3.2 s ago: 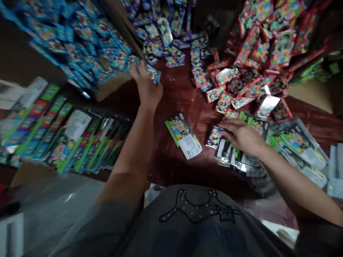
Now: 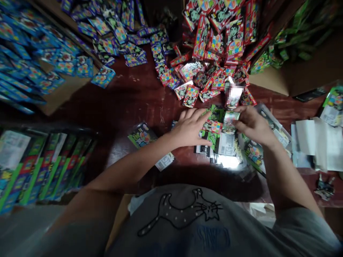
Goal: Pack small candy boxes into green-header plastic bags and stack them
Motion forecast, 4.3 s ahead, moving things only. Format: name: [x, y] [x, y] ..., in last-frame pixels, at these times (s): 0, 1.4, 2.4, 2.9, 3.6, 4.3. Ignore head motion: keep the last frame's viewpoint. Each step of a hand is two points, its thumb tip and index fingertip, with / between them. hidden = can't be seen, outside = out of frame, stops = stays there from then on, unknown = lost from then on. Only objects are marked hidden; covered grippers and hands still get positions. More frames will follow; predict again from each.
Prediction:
green-header plastic bag: [151, 146] [132, 179] [144, 173] [145, 173] [147, 179] [144, 175]
blue candy box: hidden [162, 141] [170, 159] [170, 160] hidden hidden
purple candy box: hidden hidden [178, 154] [178, 148] [176, 166] [174, 160]
red candy box: [213, 126] hidden [169, 144] stops
left hand: [206, 143]/[209, 115] [147, 183]/[132, 163] [154, 182]/[148, 155] [157, 181]/[149, 154] [158, 186]/[155, 159] [157, 183]/[148, 157]

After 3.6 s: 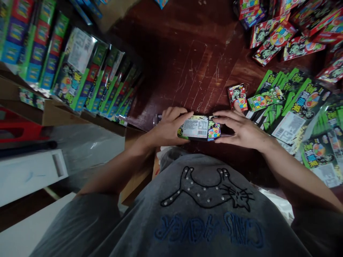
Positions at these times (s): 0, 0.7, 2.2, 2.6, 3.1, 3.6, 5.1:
green-header plastic bag: [188, 127] [186, 123] [194, 121] [193, 121] [195, 119] stops
purple candy box: [214, 128] [215, 121] hidden hidden hidden hidden hidden
red candy box: [237, 97] [237, 97] [216, 121] hidden hidden hidden hidden
green candy box: [266, 99] [266, 99] [249, 109] [223, 120] [230, 109] [223, 119] hidden
left hand: [190, 140]/[194, 114] [188, 138]/[188, 109] [195, 136]/[197, 107] [195, 136]/[198, 107] [197, 135]/[199, 106] stops
right hand: [216, 141]/[211, 122] [214, 136]/[219, 116] [237, 120]/[252, 92] [223, 132]/[216, 106] [224, 124]/[225, 98] [222, 139]/[226, 110] [217, 130]/[217, 122]

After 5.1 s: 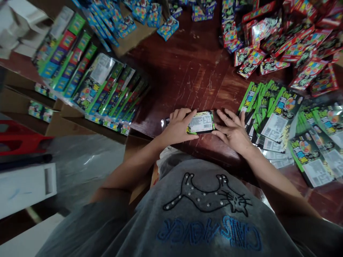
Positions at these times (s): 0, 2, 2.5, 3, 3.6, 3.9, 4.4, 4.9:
green-header plastic bag: [194, 123] [93, 80] stops
green-header plastic bag: hidden hidden [256, 107] [210, 122] [214, 117] [212, 111] stops
blue candy box: [168, 28] [168, 28] [168, 28] [168, 28] [168, 28] [170, 24] [197, 62] [216, 98]
purple candy box: hidden hidden hidden hidden hidden outside [206, 27] [226, 85]
left hand: [196, 136]/[197, 111] [198, 76]/[196, 48] [266, 106]/[265, 95] [217, 129]/[220, 119] [198, 75]/[192, 63] [179, 39]/[173, 24] [197, 68]/[198, 42] [216, 108]/[233, 77]
right hand: [213, 132]/[212, 125] [289, 128]/[287, 135] [281, 121]/[285, 120] [225, 119]/[224, 121] [217, 107]/[219, 111] [208, 41]/[212, 22] [218, 35]/[211, 22] [247, 76]/[244, 56]

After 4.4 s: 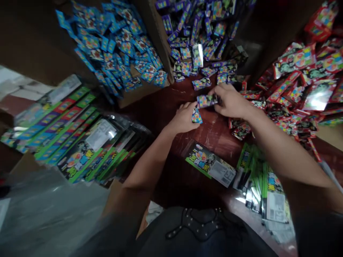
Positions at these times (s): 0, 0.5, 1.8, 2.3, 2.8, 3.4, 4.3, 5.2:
green-header plastic bag: [211, 165] [211, 165] [211, 165] [210, 181] [200, 189] [176, 171] [181, 171] [188, 171]
blue candy box: [197, 116] [215, 153] [214, 157] [208, 150] [208, 150] [207, 151] [206, 173] [207, 170]
purple candy box: [207, 101] [226, 153] [226, 153] [226, 153] [226, 153] hidden hidden [216, 175]
red candy box: hidden [243, 131] [235, 144] [235, 144] [235, 144] [235, 144] [235, 144] [230, 161]
green candy box: hidden hidden outside [245, 157] [255, 154] [249, 162] stops
left hand: [197, 124]/[198, 104] [216, 165]/[231, 140] [229, 171]/[242, 149] [200, 197]/[209, 184] [196, 199]/[201, 176] [177, 186]/[175, 160] [181, 185]/[182, 159] [189, 184]/[189, 158]
right hand: [217, 106]/[211, 94] [244, 144]/[240, 125] outside [244, 168]/[252, 137] [246, 161]/[249, 139] [204, 162]/[201, 144] [204, 189]/[197, 163] [217, 185]/[213, 160]

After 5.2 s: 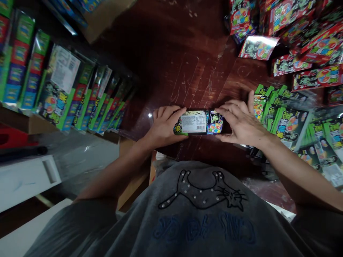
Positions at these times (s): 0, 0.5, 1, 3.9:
green-header plastic bag: [185, 122] [188, 123] [191, 120] [49, 82]
red candy box: [233, 110] [228, 121] [216, 120] hidden
left hand: [187, 136]/[186, 110] [189, 137]/[189, 111] [192, 135]/[191, 107] [231, 129]/[228, 114]
right hand: [216, 135]/[213, 109] [217, 138]/[220, 95] [218, 133]/[215, 101] [259, 142]/[267, 141]

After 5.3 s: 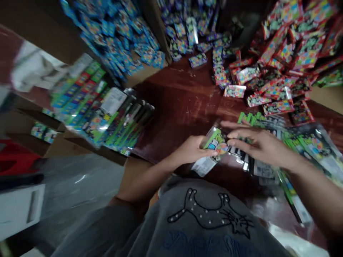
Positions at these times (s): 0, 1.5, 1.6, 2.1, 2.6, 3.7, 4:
green-header plastic bag: [210, 152] [217, 142] [217, 142] [217, 142] [217, 142] [178, 157] [182, 150]
blue candy box: hidden hidden hidden [189, 82] [237, 133] [219, 146] [215, 142]
purple candy box: [198, 61] [198, 61] [196, 59] [221, 82] [266, 140] hidden hidden
left hand: [218, 153]/[215, 146] [155, 50]/[141, 41] [159, 56]/[145, 46] [195, 89]/[184, 76] [238, 127]/[242, 123] [180, 170]/[189, 147] [189, 164]/[187, 139]
right hand: [230, 145]/[226, 143] [202, 68]/[203, 54] [195, 63]/[201, 49] [218, 85]/[232, 57] [268, 151]/[265, 129] [217, 156]/[216, 137] [211, 153]/[216, 131]

